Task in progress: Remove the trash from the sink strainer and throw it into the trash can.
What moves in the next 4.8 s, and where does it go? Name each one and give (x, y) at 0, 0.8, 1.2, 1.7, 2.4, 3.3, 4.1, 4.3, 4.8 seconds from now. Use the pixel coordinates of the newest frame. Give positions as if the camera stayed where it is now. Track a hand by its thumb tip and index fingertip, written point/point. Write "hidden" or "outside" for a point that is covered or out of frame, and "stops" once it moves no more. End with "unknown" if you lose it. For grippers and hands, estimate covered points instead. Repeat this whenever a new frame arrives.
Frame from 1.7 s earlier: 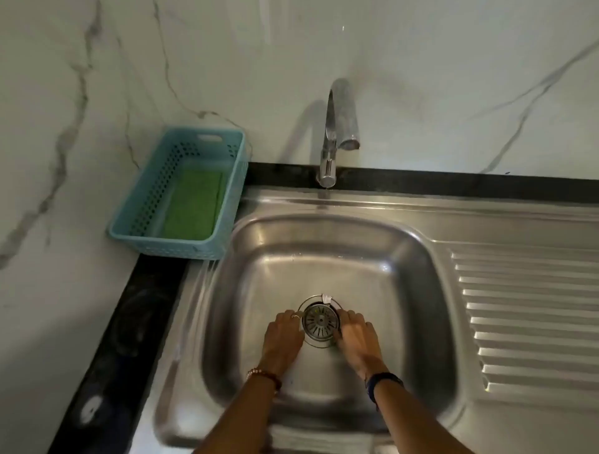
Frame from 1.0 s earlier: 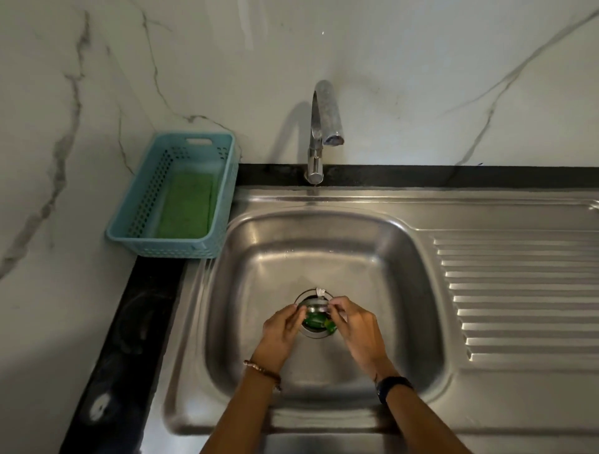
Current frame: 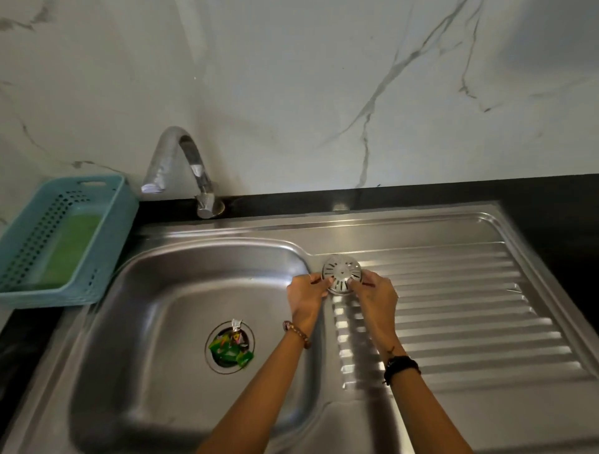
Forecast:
small green wrapper scrap: (242, 359) (242, 359) (242, 359) (242, 359) (206, 359) outside hidden hidden hidden
pink and silver wrapper scrap: hidden hidden hidden (239, 332) (227, 349) outside outside outside hidden
left hand: (330, 276)/(331, 286) (218, 343)/(218, 341) (219, 349)/(222, 340) (207, 334)/(207, 333) (180, 372)/(182, 367) outside outside outside outside
right hand: (350, 278)/(350, 269) (246, 317)/(247, 319) (230, 331)/(240, 339) (243, 329)/(242, 330) (231, 352)/(233, 345) outside outside outside outside

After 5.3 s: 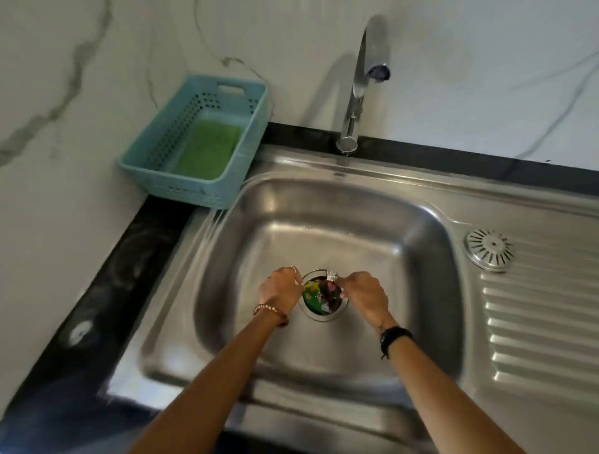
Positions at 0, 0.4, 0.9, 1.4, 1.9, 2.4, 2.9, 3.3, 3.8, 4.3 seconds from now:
green, yellow and pink wrapper: (320, 293) (325, 287) (305, 284) outside outside outside stops
small green wrapper scrap: hidden hidden hidden hidden hidden hidden hidden (301, 309) (306, 290) (309, 275)
left hand: (303, 283)/(302, 280) (303, 287)/(302, 284) (274, 289)/(271, 288) outside outside outside outside (277, 301)/(282, 302) (314, 285)/(315, 277) (305, 270)/(300, 273)
right hand: (335, 280)/(337, 294) (331, 268)/(336, 278) (318, 272)/(316, 282) outside outside outside outside (312, 283)/(311, 295) (317, 289)/(326, 278) (339, 267)/(341, 274)

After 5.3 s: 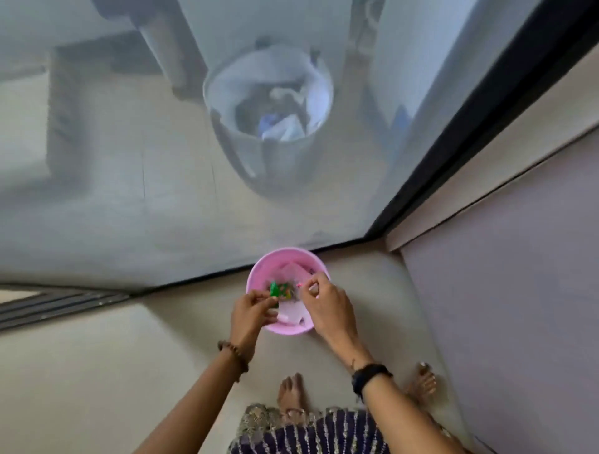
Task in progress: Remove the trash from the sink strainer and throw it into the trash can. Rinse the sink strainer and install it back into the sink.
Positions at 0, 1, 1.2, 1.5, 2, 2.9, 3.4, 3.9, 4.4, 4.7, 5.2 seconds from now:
silver foil wrapper: outside outside outside outside outside (425, 243) (284, 292) hidden hidden hidden hidden

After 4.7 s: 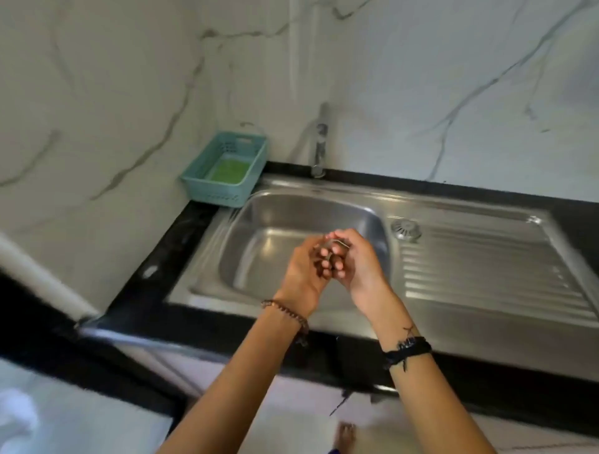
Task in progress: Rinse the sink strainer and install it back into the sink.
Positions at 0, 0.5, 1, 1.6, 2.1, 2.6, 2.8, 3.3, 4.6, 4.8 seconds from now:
round metal sink strainer: (405, 230) (405, 229) (345, 215) (313, 208) (312, 216) (309, 210) (304, 212) (307, 211) (303, 217) (306, 210)
left hand: (325, 238)/(337, 248) (390, 226)/(388, 226) (341, 213)/(342, 213) (306, 209)/(307, 207) (303, 219)/(306, 212) (300, 208)/(301, 205) (298, 209)/(299, 206) (297, 209)/(300, 210) (294, 222)/(300, 222) (300, 216)/(304, 208)
right hand: (331, 234)/(326, 243) (412, 223)/(419, 219) (355, 201)/(358, 194) (328, 172)/(325, 168) (322, 209)/(317, 215) (318, 215)/(318, 208) (315, 217)/(311, 214) (319, 217)/(315, 212) (321, 180)/(319, 179) (306, 153)/(304, 156)

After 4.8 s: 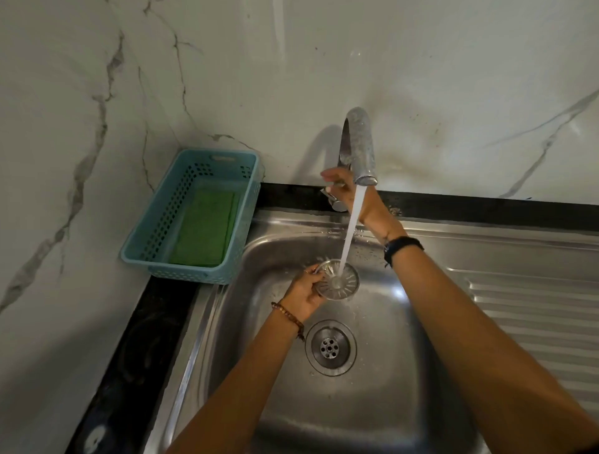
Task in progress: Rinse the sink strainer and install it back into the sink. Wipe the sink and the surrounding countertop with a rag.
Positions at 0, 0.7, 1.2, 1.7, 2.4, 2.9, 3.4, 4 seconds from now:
round metal sink strainer: (336, 280) (340, 306) (336, 335) (328, 348) stops
green cleaning cloth: (206, 227) (206, 227) (206, 227) (206, 227) (206, 227) (206, 227) (206, 227) (197, 213)
left hand: (324, 278)/(330, 267) (327, 305)/(331, 290) (314, 362)/(313, 317) (313, 374)/(308, 323) (306, 377)/(304, 331) (311, 385)/(315, 353) (297, 334)/(295, 296) (213, 260)/(181, 231)
right hand: (327, 184)/(323, 184) (353, 307)/(350, 306) (348, 334)/(346, 339) (340, 344)/(343, 334) (327, 360)/(319, 333) (323, 373)/(323, 352) (305, 332)/(300, 311) (204, 222)/(211, 214)

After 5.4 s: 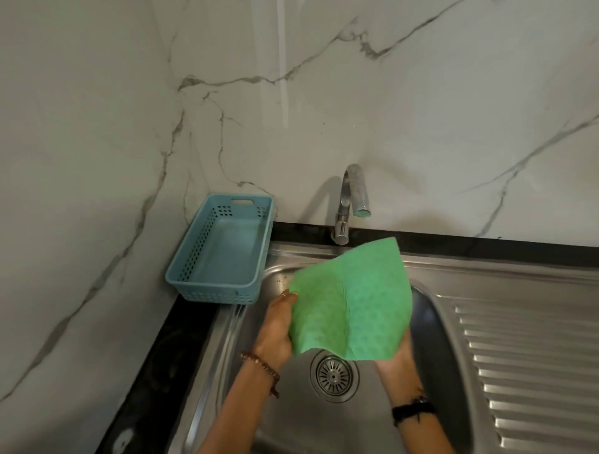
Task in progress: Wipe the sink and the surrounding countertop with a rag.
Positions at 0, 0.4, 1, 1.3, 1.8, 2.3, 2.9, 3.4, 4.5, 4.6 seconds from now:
green cleaning cloth: (352, 301) (330, 280) (307, 256) (288, 261) (287, 267) (377, 276) (326, 262) (433, 289) (501, 295) (500, 298)

